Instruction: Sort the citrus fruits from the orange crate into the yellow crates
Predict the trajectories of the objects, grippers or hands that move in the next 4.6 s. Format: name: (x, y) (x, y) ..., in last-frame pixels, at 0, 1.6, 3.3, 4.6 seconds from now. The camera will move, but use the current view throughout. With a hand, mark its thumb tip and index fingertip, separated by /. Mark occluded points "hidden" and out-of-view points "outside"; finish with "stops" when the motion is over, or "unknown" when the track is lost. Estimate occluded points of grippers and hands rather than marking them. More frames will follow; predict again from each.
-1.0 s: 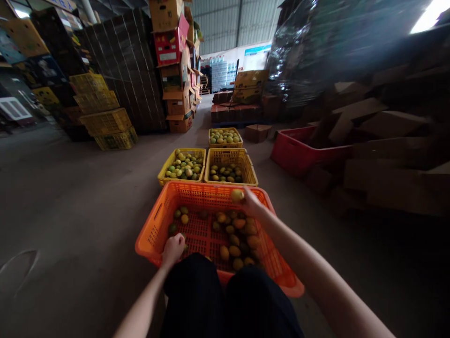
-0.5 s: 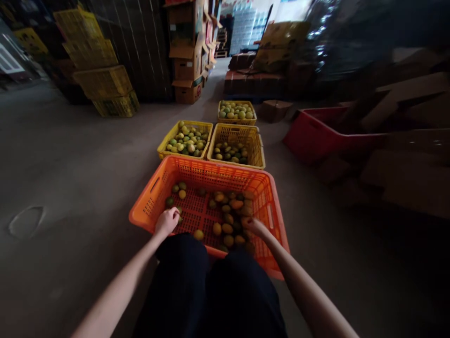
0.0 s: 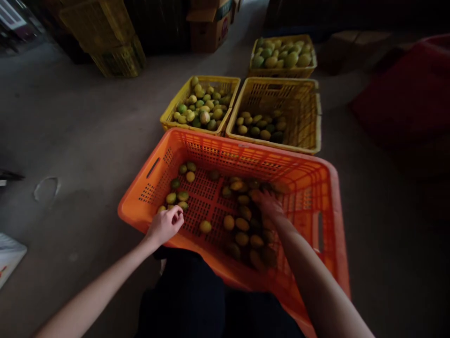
yellow lemon: hidden (281, 230) (300, 246) (262, 229)
large green citrus fruit: hidden hidden (227, 195) (185, 206)
left hand: (182, 217)/(184, 216) (192, 195)/(192, 195) (208, 172)/(224, 176) (175, 180)/(186, 180)
right hand: (261, 203)/(256, 196) (280, 237)/(287, 221) (334, 224)/(299, 213) (296, 216)/(263, 209)

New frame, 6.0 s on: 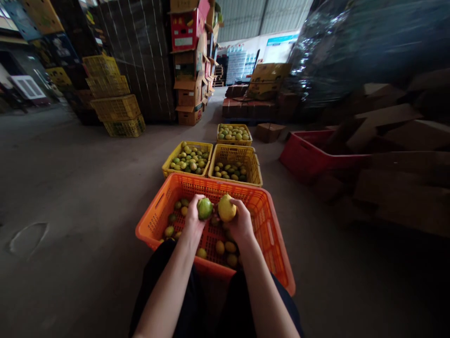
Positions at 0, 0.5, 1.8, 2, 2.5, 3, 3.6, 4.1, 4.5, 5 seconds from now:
large green citrus fruit: (205, 208) (199, 199) (206, 199) (204, 198) (206, 198) (207, 197) stops
left hand: (203, 196)/(204, 197) (192, 193)/(198, 191) (199, 189)/(206, 196) (199, 189)/(204, 195) (198, 190)/(210, 197) (199, 189)/(209, 196) (201, 190)/(214, 196) (201, 190)/(210, 194) stops
right hand: (230, 200)/(225, 199) (229, 198)/(225, 199) (225, 204)/(215, 202) (225, 202)/(220, 202) (227, 196)/(219, 206) (228, 196)/(221, 203) stops

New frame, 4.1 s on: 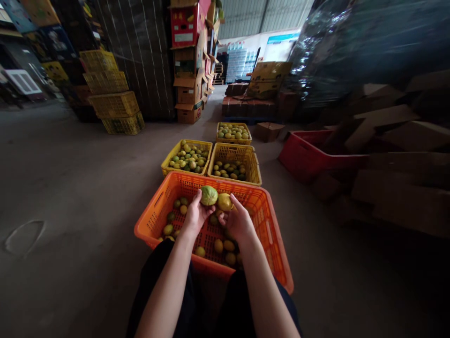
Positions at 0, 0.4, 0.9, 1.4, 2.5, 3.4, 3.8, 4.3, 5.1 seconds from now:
yellow lemon: (225, 202) (225, 202) (225, 202) (225, 202) (231, 209) (232, 210) (241, 210) (237, 211) (238, 218)
large green citrus fruit: (208, 195) (209, 196) (209, 195) (209, 196) (211, 203) (206, 204) (207, 203) (208, 206) (206, 209)
right hand: (229, 196)/(221, 201) (229, 196)/(221, 201) (229, 196)/(221, 200) (229, 196)/(221, 200) (233, 196)/(227, 195) (241, 201)/(238, 199) (246, 198)/(238, 199) (240, 201)/(237, 201) (237, 202)/(235, 209)

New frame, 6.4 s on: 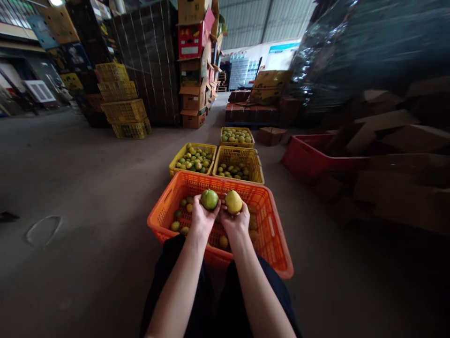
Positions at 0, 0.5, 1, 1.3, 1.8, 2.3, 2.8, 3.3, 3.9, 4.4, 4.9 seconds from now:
yellow lemon: (233, 202) (245, 194) (239, 192) (242, 194) (243, 197) (237, 201) (232, 202) (230, 204) stops
large green citrus fruit: (210, 199) (213, 196) (216, 190) (217, 189) (220, 194) (214, 195) (207, 196) stops
left hand: (202, 194)/(208, 193) (205, 186)/(213, 188) (210, 187)/(222, 186) (208, 183)/(224, 186) (212, 186)/(222, 186) (208, 188)/(215, 187) (200, 190)/(209, 188) (203, 190)/(208, 185) (204, 191)/(209, 187) stops
right hand: (238, 200)/(235, 195) (251, 186)/(247, 185) (245, 188)/(238, 184) (246, 185)/(237, 185) (246, 191)/(240, 189) (240, 196)/(235, 193) (233, 197)/(229, 194) (234, 200)/(232, 198) stops

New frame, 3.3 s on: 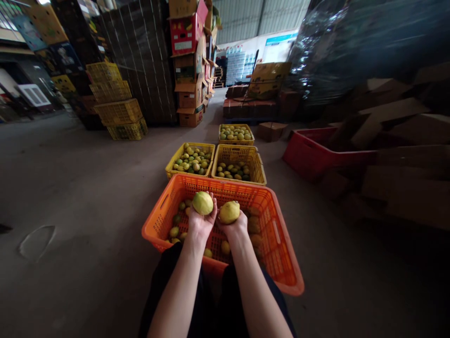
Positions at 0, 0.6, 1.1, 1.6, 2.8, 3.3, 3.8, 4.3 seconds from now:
yellow lemon: (229, 212) (228, 213) (228, 213) (227, 213) hidden (227, 212) (225, 212) (221, 208)

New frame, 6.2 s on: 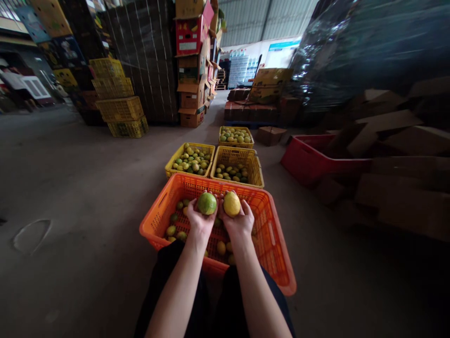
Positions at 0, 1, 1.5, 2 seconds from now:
left hand: (198, 198)/(202, 192) (198, 198)/(200, 191) (191, 196)/(192, 193) (206, 201)/(207, 198)

